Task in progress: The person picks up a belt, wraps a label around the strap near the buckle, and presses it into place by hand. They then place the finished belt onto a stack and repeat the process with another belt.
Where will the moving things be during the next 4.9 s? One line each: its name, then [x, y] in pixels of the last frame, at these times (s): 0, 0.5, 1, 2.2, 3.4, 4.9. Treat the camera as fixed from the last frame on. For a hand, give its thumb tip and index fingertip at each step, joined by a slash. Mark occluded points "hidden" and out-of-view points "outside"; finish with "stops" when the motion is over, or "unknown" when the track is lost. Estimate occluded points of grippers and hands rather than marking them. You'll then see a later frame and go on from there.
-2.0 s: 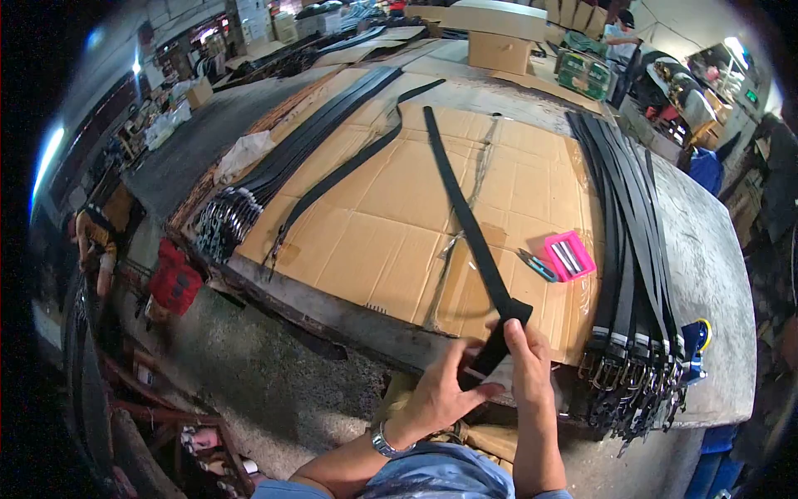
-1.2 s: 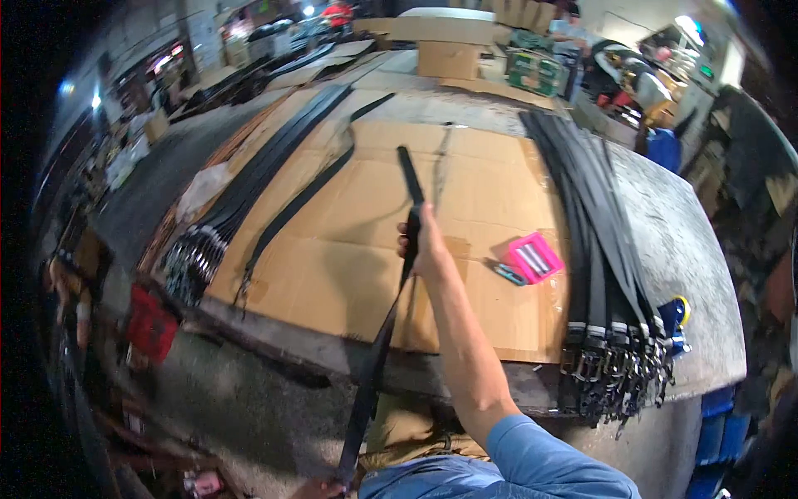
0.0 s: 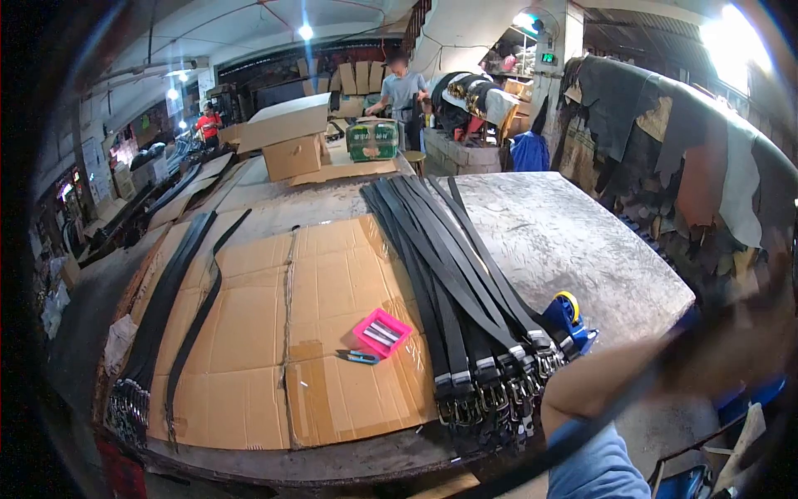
black belt with white label: hidden [476, 257] [476, 274] [475, 287] stops
black belt with metal buckle: [199, 318] [199, 318] [199, 318] [199, 324] [263, 337] [265, 338]

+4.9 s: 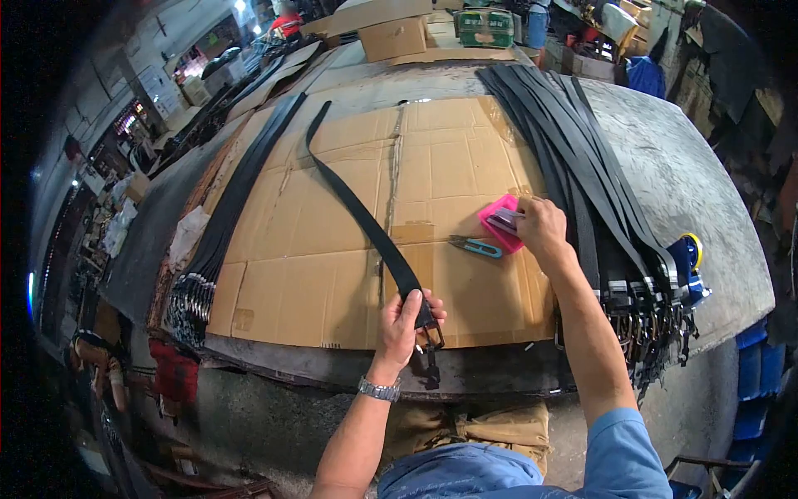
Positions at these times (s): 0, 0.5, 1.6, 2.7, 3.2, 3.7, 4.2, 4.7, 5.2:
black belt with metal buckle: [362, 217] [361, 223] [375, 244] [403, 270] [401, 281] [404, 288] [411, 285] [447, 270] [446, 272]
white and grey paper label: [506, 217] [504, 215] [507, 215] [485, 322] [454, 357] [437, 373] [441, 365] [466, 360] [456, 357]
left hand: [415, 291]/[427, 295] [415, 292]/[427, 295] [401, 290]/[426, 288] [420, 334]/[436, 325] [443, 376]/[430, 363] [432, 372]/[434, 372] [439, 369]/[439, 372] [452, 367]/[447, 367] [444, 371]/[448, 361]
right hand: [520, 214]/[520, 213] [519, 214]/[519, 217] [517, 214]/[520, 206] [509, 320]/[500, 314] [478, 354]/[470, 349] [460, 377]/[457, 366] [458, 375]/[456, 358] [474, 365]/[480, 357] [465, 361]/[472, 341]

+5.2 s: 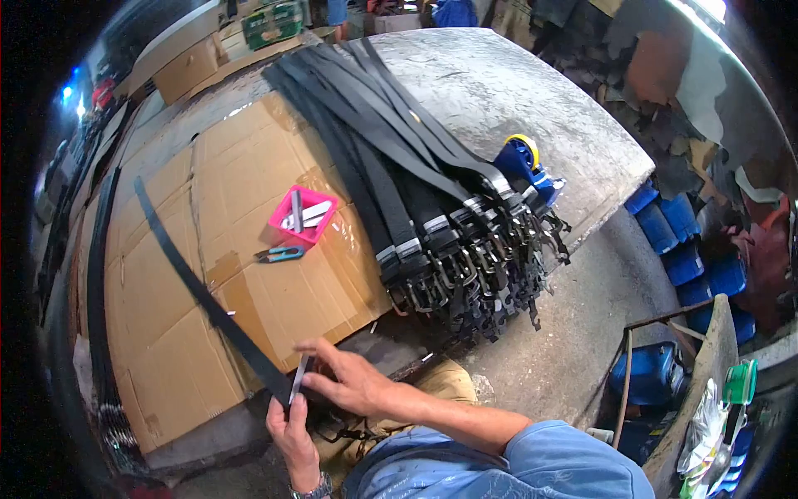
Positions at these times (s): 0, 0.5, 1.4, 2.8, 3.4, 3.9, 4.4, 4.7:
black belt with metal buckle: [216, 312] [210, 332] [222, 336] [222, 337] [221, 342] stops
white and grey paper label: [299, 377] [309, 389] [299, 401] [299, 402] [295, 411] stops
left hand: [296, 395]/[298, 383] [317, 404]/[298, 386] [298, 401]/[303, 392] [303, 407]/[286, 383] [297, 412]/[291, 398] stops
right hand: [308, 377]/[305, 353] [316, 369]/[319, 366] [305, 382]/[307, 381] [310, 393]/[310, 383] [308, 393]/[309, 390] stops

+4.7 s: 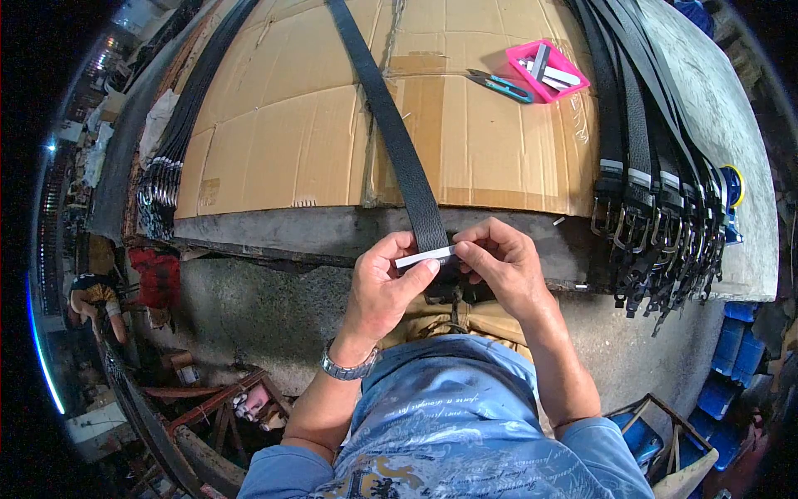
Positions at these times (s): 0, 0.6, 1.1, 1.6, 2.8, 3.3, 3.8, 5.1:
left hand: [433, 262]/[434, 243] [436, 265]/[437, 248] [432, 265]/[432, 249] [428, 269]/[432, 248] [428, 268]/[431, 259] [430, 266]/[430, 259] [436, 269]/[440, 254] [428, 264]/[436, 248]
right hand: [459, 245]/[459, 247] [459, 250]/[458, 246] [449, 259]/[456, 222] [447, 259]/[459, 221] [455, 252]/[450, 245] [459, 270]/[464, 260] [456, 262]/[461, 269] [463, 255]/[467, 268]

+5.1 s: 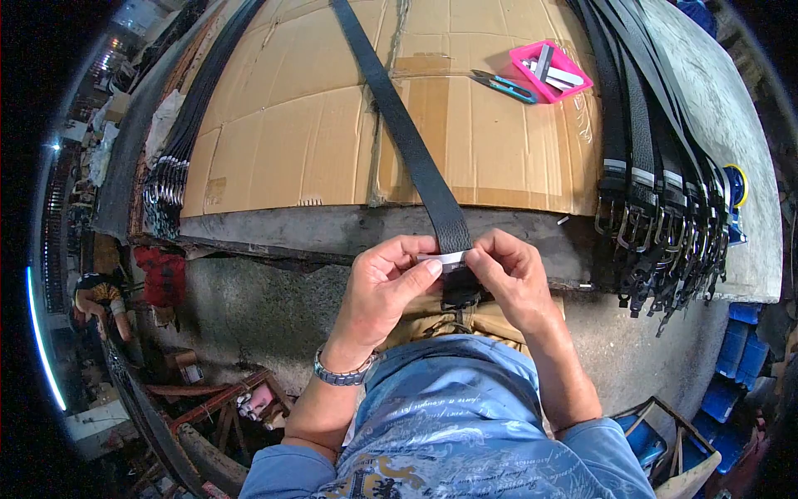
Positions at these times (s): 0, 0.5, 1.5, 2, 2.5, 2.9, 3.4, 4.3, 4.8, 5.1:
black belt with metal buckle: [400, 127] [400, 128] [375, 133] [357, 137] [363, 138] [371, 134] [378, 135] [380, 137] [375, 139] [373, 138]
white and grey paper label: [445, 259] [449, 262] [436, 246] [444, 259] [449, 267] [446, 273] stops
left hand: [432, 261]/[441, 246] [431, 265]/[440, 248] [420, 271]/[426, 271] [417, 267]/[421, 273] [420, 265]/[426, 268] [416, 267]/[420, 268] [418, 274]/[423, 278] [424, 277]/[425, 283] [423, 276]/[420, 270] [426, 279]/[424, 269]
right hand: [468, 253]/[471, 266] [468, 257]/[472, 270] [448, 296]/[443, 269] [469, 257]/[470, 253] [466, 268]/[467, 277] [479, 279]/[473, 281] [452, 273]/[446, 282] [449, 281]/[458, 291] [449, 276]/[455, 289] [450, 275]/[452, 286]

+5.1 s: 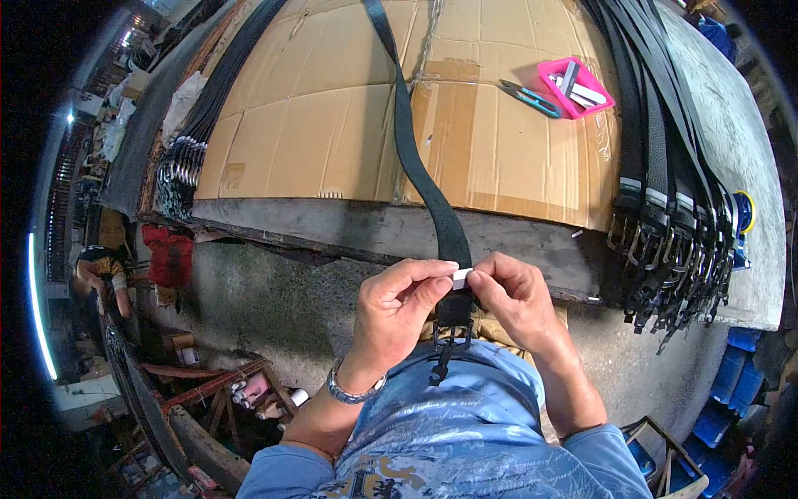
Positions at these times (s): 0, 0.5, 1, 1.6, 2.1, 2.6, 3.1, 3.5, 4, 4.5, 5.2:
left hand: [446, 280]/[444, 269] [446, 278]/[445, 268] [443, 282]/[439, 275] [453, 282]/[425, 250] [450, 278]/[427, 257] [450, 275]/[429, 260] [454, 280]/[431, 265] [455, 279]/[432, 265] [457, 278]/[438, 266] [459, 274]/[446, 281] [461, 280]/[448, 285]
right hand: [469, 277]/[470, 288] [470, 276]/[469, 287] [471, 277]/[474, 287] [475, 280]/[486, 284] [474, 279]/[476, 293] [475, 276]/[481, 289] [476, 278]/[480, 288] [474, 279]/[483, 292] [471, 280]/[483, 286] [472, 281]/[484, 287] [485, 273]/[486, 285]

